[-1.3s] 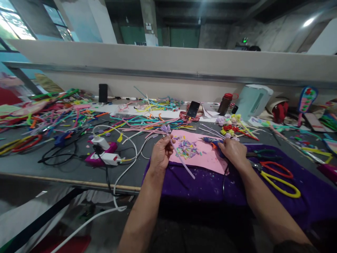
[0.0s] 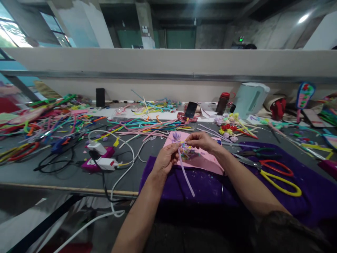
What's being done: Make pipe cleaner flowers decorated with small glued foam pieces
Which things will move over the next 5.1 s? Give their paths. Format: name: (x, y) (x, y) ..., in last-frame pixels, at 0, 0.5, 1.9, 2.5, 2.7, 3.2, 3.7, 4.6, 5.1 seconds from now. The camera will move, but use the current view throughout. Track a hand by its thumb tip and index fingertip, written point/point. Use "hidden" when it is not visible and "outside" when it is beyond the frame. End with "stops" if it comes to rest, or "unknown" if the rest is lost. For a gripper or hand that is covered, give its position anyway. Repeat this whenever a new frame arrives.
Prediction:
purple pipe cleaner flower: (181, 156) (182, 158) (179, 160) (178, 165) (179, 165) (179, 170) stops
left hand: (180, 145)/(181, 147) (183, 147)/(182, 152) (182, 148)/(181, 152) (184, 150)/(185, 154) (186, 153)/(188, 158) (190, 160)/(190, 166) (191, 161)/(192, 167) (191, 161)/(192, 167) (188, 155)/(191, 160)
right hand: (187, 144)/(187, 145) (185, 147)/(185, 148) (188, 136)/(188, 143) (194, 141)/(193, 142) (196, 141)/(194, 142) (194, 149)/(192, 151) (195, 151)/(193, 153) (196, 152)/(193, 154) (202, 136)/(196, 133)

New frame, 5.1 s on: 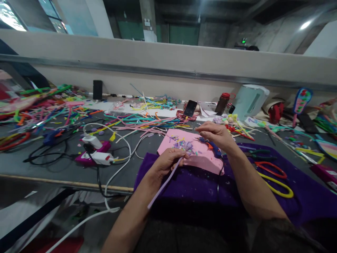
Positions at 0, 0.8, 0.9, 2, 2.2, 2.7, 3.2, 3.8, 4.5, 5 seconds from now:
purple pipe cleaner flower: (175, 167) (180, 154) (180, 154) (172, 153) (173, 153) (176, 153) (174, 154) (173, 155) (178, 157) (179, 157)
left hand: (186, 153)/(188, 159) (177, 142)/(181, 142) (178, 143)/(179, 142) (174, 144)/(174, 146) (174, 144)/(176, 146) (177, 146)/(177, 146) (178, 145)/(179, 146) (175, 145)/(178, 145) (181, 147)/(179, 151) (180, 147)/(179, 151)
right hand: (201, 134)/(195, 131) (178, 151)/(180, 156) (178, 150)/(180, 156) (190, 144)/(189, 145) (185, 148)/(183, 147) (186, 146)/(185, 145) (190, 143)/(186, 142) (189, 144)/(185, 140) (185, 147)/(184, 147) (185, 149)/(184, 148)

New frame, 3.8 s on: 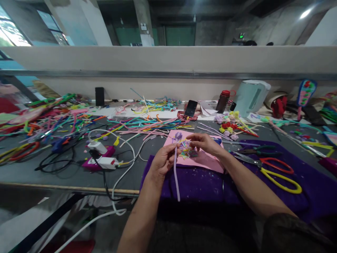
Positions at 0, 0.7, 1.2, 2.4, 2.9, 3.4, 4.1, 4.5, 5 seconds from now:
purple pipe cleaner flower: (175, 156) (180, 158) (182, 158) (179, 158) (179, 157) (179, 156) (169, 153) (170, 154) (171, 154)
left hand: (177, 146)/(180, 146) (183, 147)/(182, 152) (183, 148)/(182, 151) (182, 148)/(181, 152) (183, 148)/(182, 152) (180, 147)/(181, 150) (167, 143)/(168, 144) (170, 145)/(169, 146) (172, 145)/(170, 146)
right hand: (191, 144)/(187, 140) (187, 148)/(186, 147) (187, 149)/(187, 149) (191, 142)/(187, 143) (183, 157)/(182, 151) (187, 159)/(181, 140) (199, 139)/(195, 135) (191, 137)/(183, 138) (188, 136)/(187, 135)

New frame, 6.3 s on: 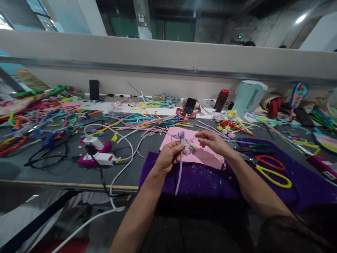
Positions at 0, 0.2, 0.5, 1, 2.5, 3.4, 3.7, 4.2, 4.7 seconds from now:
blue hot glue gun: (215, 139) (215, 139) (215, 139) (213, 139) (247, 129) (253, 125) (245, 129) (242, 130) (240, 131)
left hand: (184, 145)/(183, 149) (184, 144)/(182, 148) (184, 145)/(182, 147) (185, 146)/(183, 149) (191, 141)/(190, 144) (186, 142)/(186, 146) (187, 142)/(186, 145) stops
right hand: (199, 141)/(196, 137) (213, 138)/(210, 134) (226, 140)/(223, 138) (215, 142)/(218, 145) (227, 134)/(224, 133) (222, 137)/(220, 137) (218, 141)/(217, 140) (217, 141)/(220, 144) (216, 142)/(219, 143)

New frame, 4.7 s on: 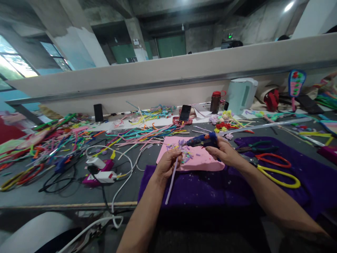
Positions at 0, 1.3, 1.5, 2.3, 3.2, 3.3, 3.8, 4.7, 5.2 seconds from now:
blue hot glue gun: (205, 141) (207, 138) (206, 139) (210, 139) (210, 142) (210, 143) (210, 142) (211, 139) (207, 133)
right hand: (207, 148)/(211, 149) (209, 146)/(212, 149) (208, 147)/(210, 149) (209, 139)/(211, 140) (214, 138)/(219, 146) (215, 137)/(219, 144) (213, 148)/(218, 149) (214, 137)/(210, 138) (213, 138)/(209, 133)

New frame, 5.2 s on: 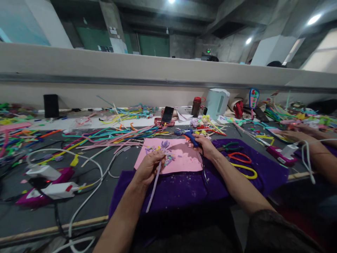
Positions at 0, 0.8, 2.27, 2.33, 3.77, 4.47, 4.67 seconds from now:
blue hot glue gun: (190, 136) (201, 125) (192, 143) (191, 144) hidden hidden hidden
purple pipe cleaner flower: (160, 165) (160, 165) (160, 166) (160, 166) (162, 174) stops
left hand: (165, 155)/(164, 156) (166, 155)/(164, 157) (165, 156)/(164, 156) (165, 156)/(164, 157) (171, 161)/(172, 166) stops
right hand: (195, 141)/(191, 136) (206, 134)/(203, 129) (196, 147)/(197, 143) (196, 147)/(197, 143) (180, 150)/(178, 151) (180, 153)/(176, 155) (180, 153)/(176, 155)

